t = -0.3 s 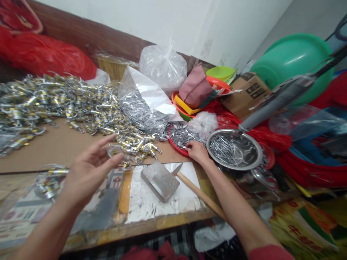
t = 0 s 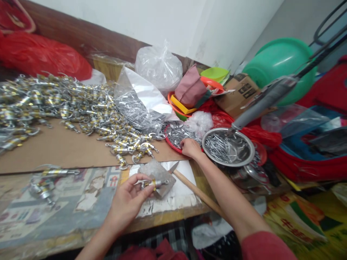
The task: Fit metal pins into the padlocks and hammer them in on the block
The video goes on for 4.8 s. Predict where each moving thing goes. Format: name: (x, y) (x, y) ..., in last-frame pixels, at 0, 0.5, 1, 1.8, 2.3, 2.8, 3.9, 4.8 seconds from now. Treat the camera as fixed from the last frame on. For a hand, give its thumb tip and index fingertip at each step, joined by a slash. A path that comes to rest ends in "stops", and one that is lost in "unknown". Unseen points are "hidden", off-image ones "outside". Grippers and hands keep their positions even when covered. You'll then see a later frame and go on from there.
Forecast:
silver and gold barrel padlock: (153, 184) (155, 187) (153, 188) (159, 196) (161, 192) (155, 193) (153, 190) (152, 191)
left hand: (157, 185)/(153, 180) (155, 189)/(155, 175) (155, 192)/(156, 175) (158, 191)/(158, 196) (160, 196)/(151, 175) (154, 186)/(146, 169) (152, 187)/(143, 168) (151, 187)/(143, 170)
right hand: (183, 149)/(180, 147) (171, 166)/(168, 167) (163, 189)/(163, 192) (171, 200)/(161, 198) (161, 201)/(160, 193) (182, 147)/(177, 145) (159, 181)/(154, 185) (159, 201)/(152, 199)

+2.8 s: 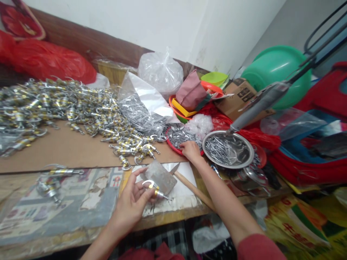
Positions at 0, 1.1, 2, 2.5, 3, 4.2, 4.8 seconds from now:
left hand: (155, 185)/(148, 169) (154, 186)/(145, 168) (153, 186)/(145, 170) (153, 186)/(144, 170) (153, 188)/(144, 170) (157, 190)/(158, 191) (155, 191)/(157, 188)
right hand: (182, 148)/(178, 147) (160, 181)/(155, 185) (161, 199)/(153, 198) (192, 187)/(190, 181) (194, 202)/(177, 188) (182, 148)/(183, 146) (179, 149)/(178, 149)

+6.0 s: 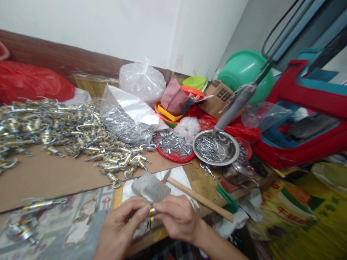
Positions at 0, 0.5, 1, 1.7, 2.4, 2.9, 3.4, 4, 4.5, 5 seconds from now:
silver and gold barrel padlock: (152, 212) (149, 208) (149, 206) (150, 208) (149, 207) (149, 209) (151, 203) (152, 205) (153, 206) (151, 211)
wooden-handled hammer: (195, 196) (195, 196) (195, 196) (195, 196) (191, 193) (191, 216) (188, 194) stops
left hand: (149, 208)/(152, 212) (148, 203)/(141, 187) (149, 201)/(138, 182) (148, 203)/(139, 182) (147, 202)/(139, 183) (147, 203)/(138, 183) (148, 206)/(149, 206) (147, 208)/(150, 208) (147, 208)/(151, 204) (147, 214)/(150, 212)
right hand: (159, 212)/(151, 211) (175, 160)/(172, 160) (170, 160)/(168, 157) (145, 199)/(141, 198) (184, 192)/(180, 184) (184, 210)/(172, 196) (174, 155)/(173, 154) (163, 171)/(162, 170) (153, 210)/(152, 203) (163, 219)/(151, 222)

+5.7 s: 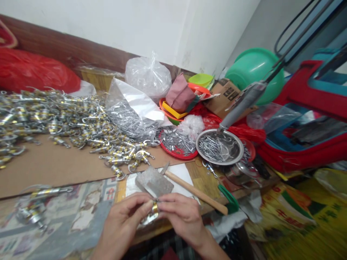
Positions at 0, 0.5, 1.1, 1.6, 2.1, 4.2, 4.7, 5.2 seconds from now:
silver and gold barrel padlock: (155, 209) (153, 203) (151, 202) (152, 197) (153, 199) outside stops
silver and gold barrel padlock: (117, 170) (117, 170) (117, 170) (117, 170) (117, 170) (121, 180) (113, 186) (149, 195)
left hand: (153, 204)/(155, 209) (154, 202)/(143, 182) (153, 200)/(141, 180) (153, 198)/(141, 177) (152, 198)/(141, 177) (119, 182)/(120, 172) (109, 189)/(109, 182) (146, 196)/(144, 181)
right hand: (163, 211)/(155, 208) (179, 170)/(174, 169) (179, 147)/(179, 146) (157, 190)/(149, 194) (170, 195)/(157, 187) (166, 143)/(165, 141) (183, 146)/(181, 146) (157, 177)/(153, 178)

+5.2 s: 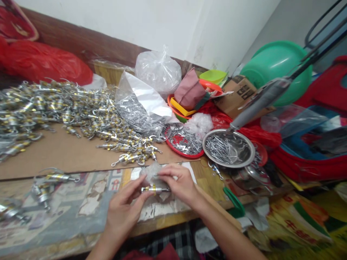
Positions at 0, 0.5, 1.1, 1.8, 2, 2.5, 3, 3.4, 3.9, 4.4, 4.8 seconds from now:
silver and gold barrel padlock: (152, 189) (151, 190) (154, 195) (154, 204) (153, 205) (155, 200) (155, 199) (156, 201) (156, 196) stops
left hand: (149, 191)/(148, 175) (149, 193)/(152, 192) (150, 195)/(155, 197) (150, 192)/(152, 199) (151, 195)/(154, 202) (154, 189)/(155, 198) (156, 188)/(155, 192) (155, 196)/(146, 175) (156, 190)/(145, 170) (155, 192)/(145, 170) (154, 194)/(146, 170)
right hand: (161, 173)/(157, 173) (160, 189)/(148, 196) (166, 209)/(155, 206) (169, 213)/(156, 211) (168, 213)/(155, 209) (169, 207)/(157, 201) (162, 204)/(155, 198) (158, 211)/(153, 205) (188, 149)/(182, 148) (166, 182)/(162, 183) (153, 188)/(149, 188)

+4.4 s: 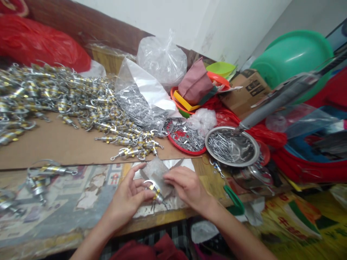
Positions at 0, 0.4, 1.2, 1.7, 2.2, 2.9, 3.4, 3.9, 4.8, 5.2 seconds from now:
silver and gold barrel padlock: (156, 192) (155, 192) (156, 192) (156, 193) (159, 188) (159, 189) (161, 195) (160, 199) (156, 194) (156, 194)
wooden-handled hammer: (205, 193) (205, 193) (205, 192) (199, 208) (203, 191) stops
left hand: (156, 190)/(145, 166) (156, 191)/(147, 166) (157, 191)/(147, 165) (157, 190)/(146, 164) (156, 189)/(156, 189) (157, 192)/(156, 176) (157, 196)/(159, 196) (156, 195)/(159, 196) (155, 189)/(146, 164) (156, 190)/(147, 165)
right hand: (168, 179)/(163, 180) (154, 185)/(150, 184) (196, 190)/(191, 176) (193, 204)/(181, 188) (194, 147)/(190, 145) (166, 183)/(160, 185) (167, 205)/(164, 195) (171, 202)/(158, 200) (189, 140)/(183, 137) (162, 184)/(159, 188)

